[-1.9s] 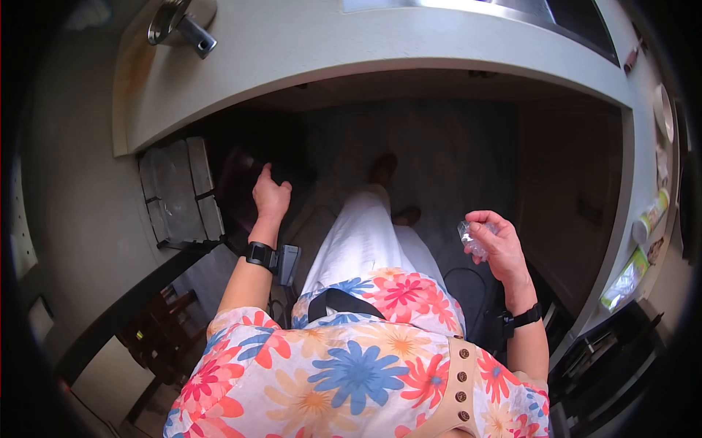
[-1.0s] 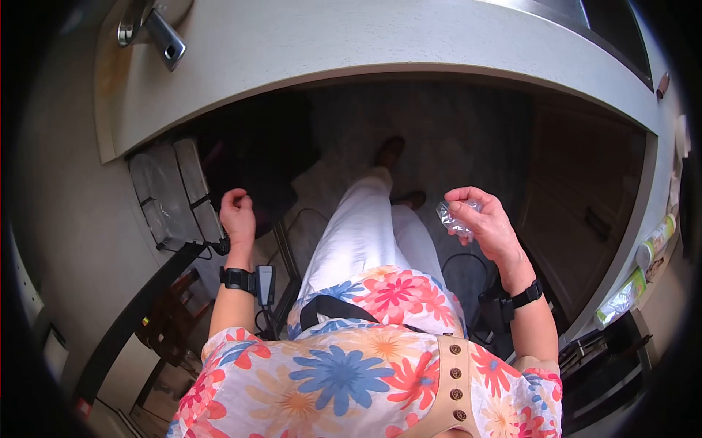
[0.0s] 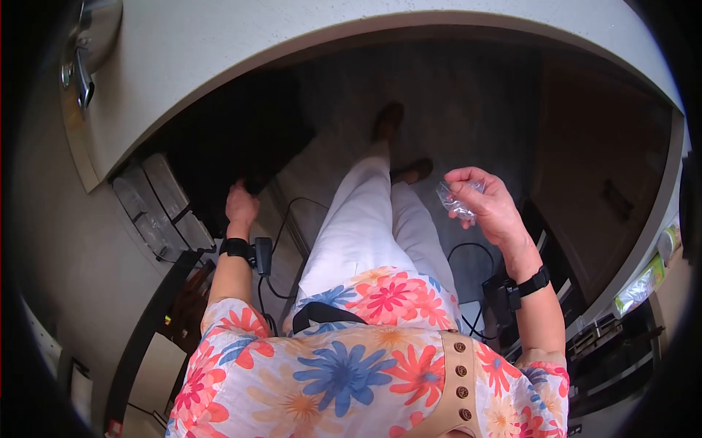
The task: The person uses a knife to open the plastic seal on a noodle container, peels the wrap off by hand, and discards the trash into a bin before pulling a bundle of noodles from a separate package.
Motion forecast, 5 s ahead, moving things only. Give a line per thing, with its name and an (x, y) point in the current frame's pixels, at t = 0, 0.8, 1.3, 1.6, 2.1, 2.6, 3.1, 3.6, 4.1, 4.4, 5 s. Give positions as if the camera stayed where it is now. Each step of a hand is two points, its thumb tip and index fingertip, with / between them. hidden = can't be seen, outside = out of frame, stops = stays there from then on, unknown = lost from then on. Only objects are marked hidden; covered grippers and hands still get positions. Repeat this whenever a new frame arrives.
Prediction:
crumpled clear plastic wrap: (457, 200) (457, 203) (452, 200) (448, 196) (443, 191) (438, 190) (414, 196) (343, 172) (308, 190) (292, 161) (290, 172)
large red plastic bag: hidden hidden (255, 174) (262, 177) (263, 191) (253, 165) (261, 191) (265, 199) (258, 216) (250, 215) (254, 210)
black mesh basket: hidden hidden hidden (269, 180) (271, 188) (276, 199) stops
crumpled white plastic bag: hidden hidden hidden hidden hidden hidden hidden hidden (258, 220) (258, 220) (251, 233)
left hand: (252, 197)/(243, 177) (265, 161)/(238, 155) (275, 207)/(272, 209) (273, 183)/(258, 180) (267, 205)/(259, 214) (269, 161)/(271, 159) (275, 179)/(276, 187) (270, 199)/(265, 198) (279, 181)/(278, 175) (262, 214)/(259, 210) (262, 206)/(265, 205)
right hand: (452, 185)/(446, 181) (451, 187)/(447, 184) (445, 184)/(441, 181) (441, 180)/(437, 178) (435, 177)/(432, 176) (430, 176)/(426, 175) (403, 184)/(402, 182) (327, 168)/(328, 153) (297, 186)/(275, 174) (279, 166)/(285, 161) (272, 170)/(282, 169)

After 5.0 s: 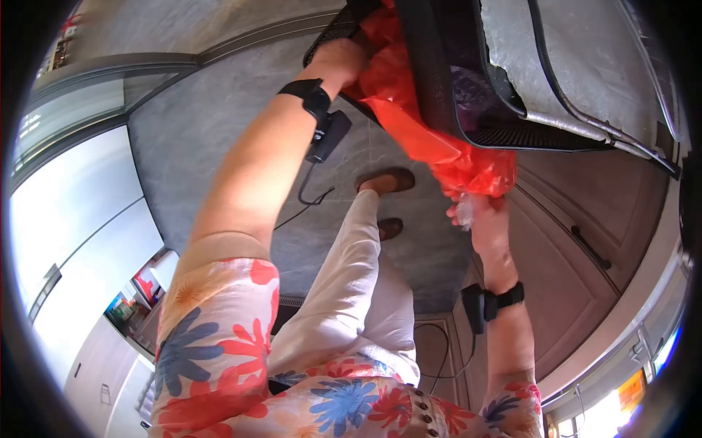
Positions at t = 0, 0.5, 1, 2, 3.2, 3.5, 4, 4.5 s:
crumpled clear plastic wrap: (465, 211) hidden hidden hidden (391, 233) (392, 231) (352, 151) hidden
small red plastic bag: hidden hidden hidden (331, 59) (378, 145) (369, 137) (245, 123) (339, 94)
large red plastic bag: (428, 126) (346, 86) (360, 66) (387, 64) (376, 38) (376, 38) (386, 52) (369, 58)
crumpled white plastic bag: (320, 42) (292, 22) hidden hidden (325, 32) stops
left hand: (358, 59)/(352, 60) (294, 36)/(295, 21) (348, 13)/(352, 4) (309, 125)/(309, 124) (360, 172)/(359, 160) (344, 154)/(331, 154) (181, 156)/(183, 155) (356, 61)/(371, 47)
right hand: (475, 181)/(462, 182) (336, 170)/(345, 165) (362, 126)/(360, 124) (346, 119)/(363, 93) (380, 189)/(379, 170) (397, 179)/(391, 177) (386, 99)/(384, 100) (399, 188)/(406, 150)

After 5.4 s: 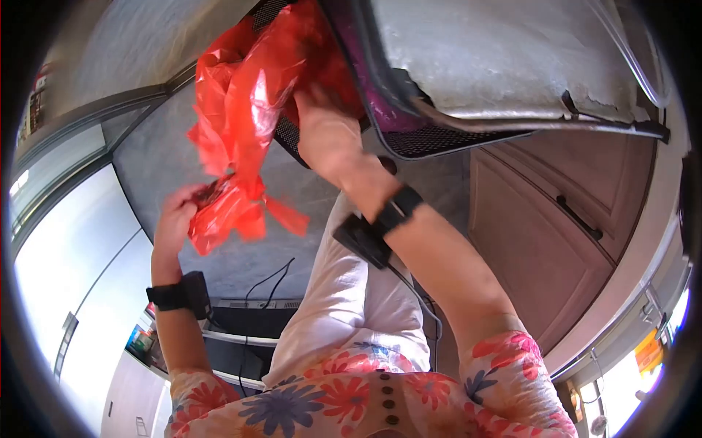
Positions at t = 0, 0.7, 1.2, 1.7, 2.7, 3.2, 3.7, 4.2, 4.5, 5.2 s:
crumpled clear plastic wrap: hidden hidden hidden hidden (485, 371) (498, 367) (469, 392) (477, 423) (474, 418) (477, 430)
small red plastic bag: (233, 203) (279, 194) (390, 270) (430, 270) (517, 317) (561, 359) (529, 395) (513, 407) (511, 397) (497, 416)
large red plastic bag: (269, 71) (280, 76) (338, 127) (338, 127) hidden hidden hidden hidden hidden hidden
black mesh basket: (285, 93) (285, 93) (299, 124) (290, 119) hidden hidden hidden hidden hidden hidden
left hand: (194, 213)/(206, 192) (301, 119)/(285, 101) (271, 46)/(264, 37) (227, 77)/(218, 71) (504, 324)/(510, 300) (588, 338)/(586, 342) (580, 408)/(569, 404) (588, 373)/(579, 361) (565, 389)/(579, 382) (496, 417)/(495, 413)
right hand: (310, 119)/(301, 93) (317, 234)/(299, 216) (411, 289)/(410, 281) (450, 290)/(443, 283) (501, 352)/(502, 336) (518, 368)/(517, 359) (501, 386)/(492, 359) (501, 415)/(498, 405) (504, 406)/(500, 397) (503, 418)/(498, 414)

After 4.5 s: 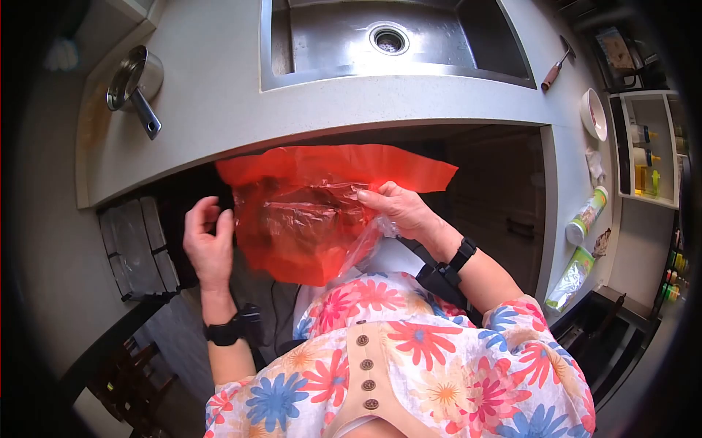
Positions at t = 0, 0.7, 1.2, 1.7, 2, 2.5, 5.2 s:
crumpled clear plastic wrap: (374, 234) (386, 236) (387, 228) (389, 220) (434, 190) hidden hidden
small red plastic bag: (313, 210) (363, 209) (355, 180) (359, 199) (363, 206) (373, 204) hidden
flat green noodle package: (570, 277) (570, 277) (570, 277) (570, 277) (570, 277) (570, 277) (592, 303)
left hand: (225, 210)/(216, 200) (361, 213)/(363, 210) (270, 200)/(269, 203) (345, 188)/(347, 164) (326, 175)/(337, 164) (358, 225)/(376, 213) (433, 212)/(429, 218)
right hand: (360, 195)/(357, 198) (365, 202)/(364, 206) (432, 162)/(437, 166) (386, 188)/(383, 183) (428, 161)/(423, 160) (392, 167)/(379, 165) (575, 297)/(584, 297)

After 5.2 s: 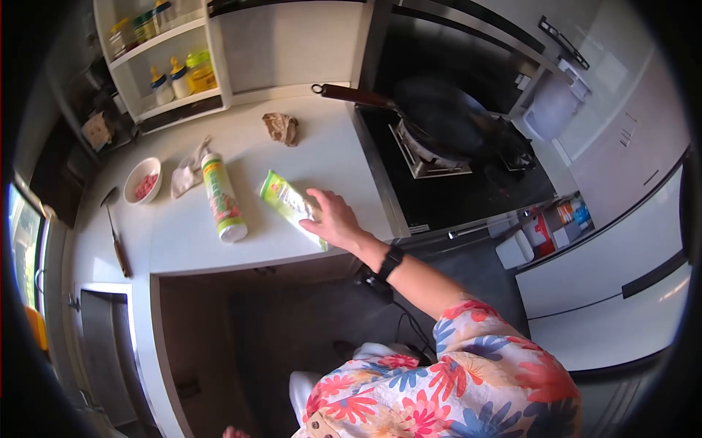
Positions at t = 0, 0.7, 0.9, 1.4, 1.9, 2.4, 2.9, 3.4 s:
flat green noodle package: (293, 208) (301, 221) (306, 227) (369, 198) (363, 192) (352, 188) (383, 187) (414, 180)
bundle of dry white noodles: hidden (275, 179) (306, 176) (373, 166) (375, 166) (378, 149) (409, 129) (445, 110)
left hand: (223, 413)/(228, 415) (294, 220)/(306, 224) (306, 225)/(317, 226) (365, 214)/(371, 217) (356, 217)/(364, 217) (346, 215)/(355, 210) (379, 195)/(387, 192) (406, 185)/(414, 182)
right hand: (303, 220)/(310, 193) (314, 237)/(319, 236) (341, 201)/(336, 208) (372, 163)/(372, 180) (372, 167)/(380, 180) (377, 142)/(377, 151) (401, 121)/(385, 125) (448, 97)/(432, 96)

